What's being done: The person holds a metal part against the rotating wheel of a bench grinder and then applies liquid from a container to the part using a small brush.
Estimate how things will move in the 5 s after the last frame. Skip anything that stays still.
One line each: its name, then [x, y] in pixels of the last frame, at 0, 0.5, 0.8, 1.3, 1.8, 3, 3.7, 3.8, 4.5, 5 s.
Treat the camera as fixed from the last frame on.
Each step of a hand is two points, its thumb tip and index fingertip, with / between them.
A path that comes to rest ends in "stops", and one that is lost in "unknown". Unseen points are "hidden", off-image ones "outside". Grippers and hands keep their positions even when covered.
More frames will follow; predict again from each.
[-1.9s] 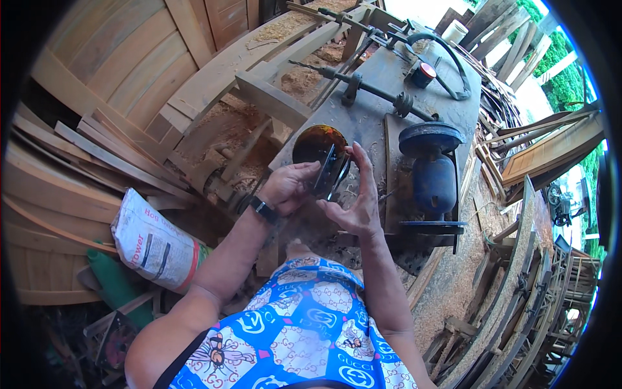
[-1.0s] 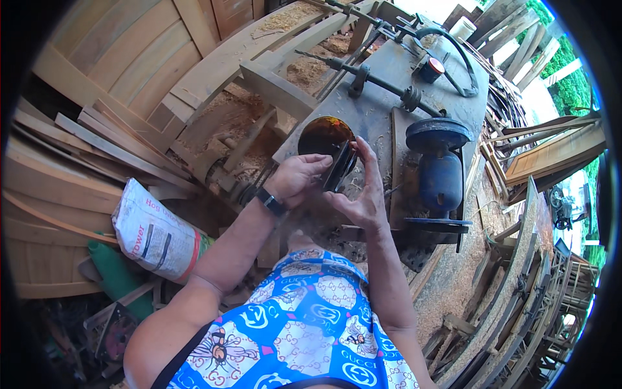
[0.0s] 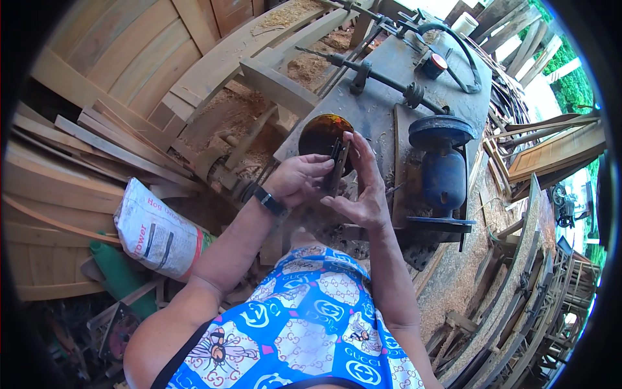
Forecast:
dark metal blade holder with planer blades: [336, 166] [339, 167] [339, 167] [339, 168] [339, 170] [336, 174] [334, 178] [334, 177] [326, 175] [329, 172]
left hand: [326, 161]/[337, 159] [331, 163]/[343, 160] [331, 163]/[343, 160] [330, 166]/[341, 162] [326, 168]/[336, 163] [307, 167]/[319, 179] [327, 170]/[326, 167] [327, 170]/[327, 167] [314, 163]/[319, 165] [314, 163]/[318, 164]
right hand: [329, 198]/[356, 132] [330, 196]/[356, 132] [329, 197]/[353, 134] [325, 196]/[356, 135] [328, 199]/[357, 135] [329, 188]/[332, 179] [341, 174]/[332, 177] [341, 173]/[332, 177] [340, 170]/[326, 175] [338, 173]/[337, 177]

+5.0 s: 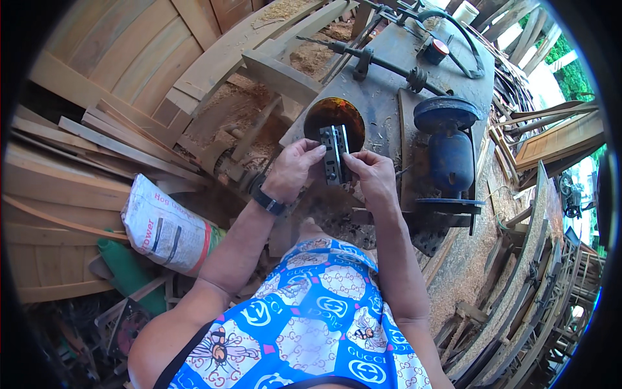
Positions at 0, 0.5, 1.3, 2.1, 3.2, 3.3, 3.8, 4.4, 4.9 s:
dark metal blade holder with planer blades: [335, 155] [316, 150] [322, 167] [307, 177] [315, 168] [317, 169] [329, 168] [305, 149] [308, 149]
left hand: [320, 145]/[324, 147] [304, 120]/[318, 141] [314, 127]/[336, 152] [299, 130]/[323, 139] [309, 124]/[320, 144] [313, 127]/[326, 146] [325, 127]/[322, 154] [290, 109]/[306, 131] [294, 103]/[307, 122]
right hand: [345, 154]/[343, 159] [319, 164]/[322, 158] [319, 200]/[336, 126] [318, 200]/[301, 150] [326, 171]/[335, 157] [329, 168]/[337, 158] [342, 158]/[334, 173] [321, 176]/[326, 169] [325, 171]/[327, 170]

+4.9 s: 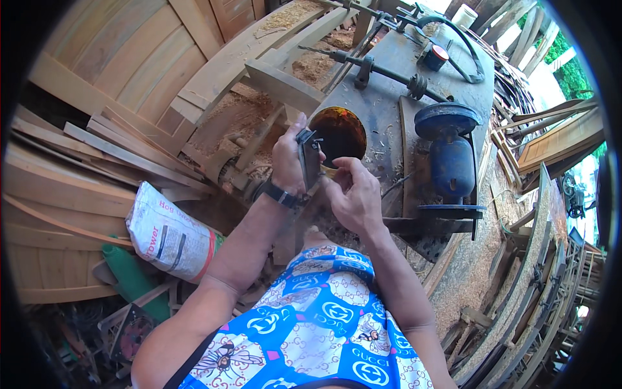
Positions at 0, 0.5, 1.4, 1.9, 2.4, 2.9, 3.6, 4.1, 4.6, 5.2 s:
dark metal blade holder with planer blades: [310, 159] [341, 152] [292, 136] [298, 136] [306, 135] [304, 138] [343, 204] [341, 200] [340, 199] [331, 147]
left hand: [296, 114]/[309, 132] [330, 109]/[340, 133] [293, 103]/[301, 123] [321, 106]/[327, 122] [328, 107]/[334, 122] [300, 112]/[309, 127] [330, 168]/[352, 180] [339, 181]/[349, 183] [332, 157]/[347, 177] [290, 183]/[301, 193]
right hand: [327, 180]/[329, 179] [339, 171]/[344, 178] [302, 169]/[315, 162] [291, 167]/[303, 158] [300, 167]/[308, 164] [306, 175]/[319, 172] [340, 234]/[357, 167] [336, 230]/[358, 161] [338, 231]/[354, 162] [336, 155]/[334, 138]

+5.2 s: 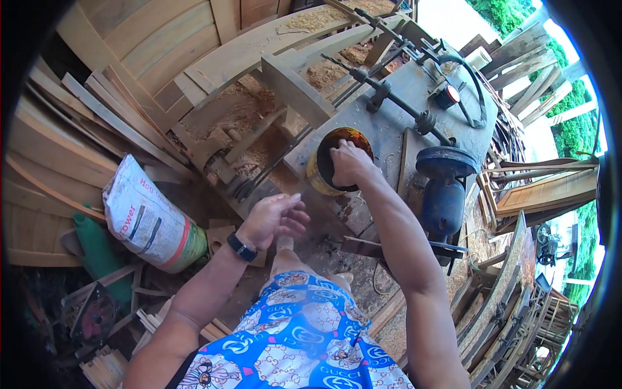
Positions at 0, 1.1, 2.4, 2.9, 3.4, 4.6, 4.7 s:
dark metal blade holder with planer blades: [335, 165] [350, 166] [349, 175] [354, 273] [418, 297] [427, 272] [427, 269]
left hand: [294, 195]/[302, 207] [346, 159]/[343, 153] [322, 171]/[334, 169] [338, 269]/[340, 266] [408, 302]/[405, 292] [419, 279]/[416, 271] [420, 275]/[417, 267]
right hand: [339, 174]/[340, 157] [363, 154]/[348, 147] [366, 190]/[380, 174] [368, 281]/[370, 274] [422, 304]/[430, 297] [429, 278]/[435, 272] [430, 276]/[436, 270]

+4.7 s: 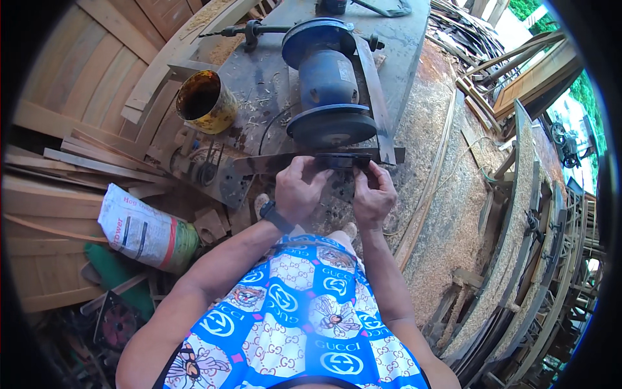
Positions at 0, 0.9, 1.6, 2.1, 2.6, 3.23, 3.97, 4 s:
dark metal blade holder with planer blades: [342, 160] [347, 139] [349, 137] [348, 136] [342, 136] [325, 137] [316, 139] [316, 139]
left hand: [326, 169]/[316, 161] [331, 148]/[320, 144] [334, 149]/[323, 145] [332, 148]/[321, 144] [327, 145]/[318, 143] [309, 148]/[305, 147] [296, 150]/[293, 151] [296, 150]/[292, 151]
right hand: [360, 171]/[366, 160] [363, 151]/[372, 142] [366, 148]/[373, 140] [364, 147]/[372, 138] [359, 148]/[368, 137] [347, 150]/[355, 137] [335, 149]/[346, 137] [335, 149]/[346, 137]

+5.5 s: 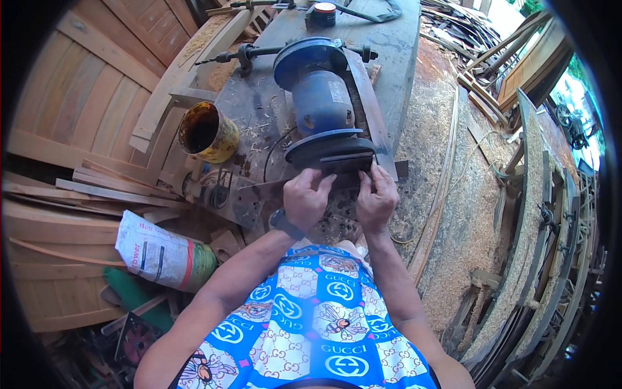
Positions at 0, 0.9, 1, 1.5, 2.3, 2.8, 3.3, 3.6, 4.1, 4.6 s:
dark metal blade holder with planer blades: [346, 162] [347, 158] [349, 159] [340, 159] [321, 162] [311, 165] [307, 165] [301, 168] [291, 204] [297, 214]
left hand: [331, 176]/[321, 176] [335, 172]/[323, 171] [336, 172]/[324, 170] [325, 172]/[315, 172] [306, 175]/[297, 178] [296, 178]/[288, 180] [291, 178]/[284, 180] [284, 178]/[278, 182] [270, 219]/[259, 214] [276, 226]/[265, 222]
right hand: [364, 174]/[372, 162] [366, 169]/[373, 157] [367, 169]/[374, 158] [358, 170]/[365, 158] [339, 174]/[348, 160] [330, 175]/[338, 162] [327, 176]/[335, 162] [320, 178]/[328, 163] [308, 205]/[318, 195] [316, 215]/[326, 206]

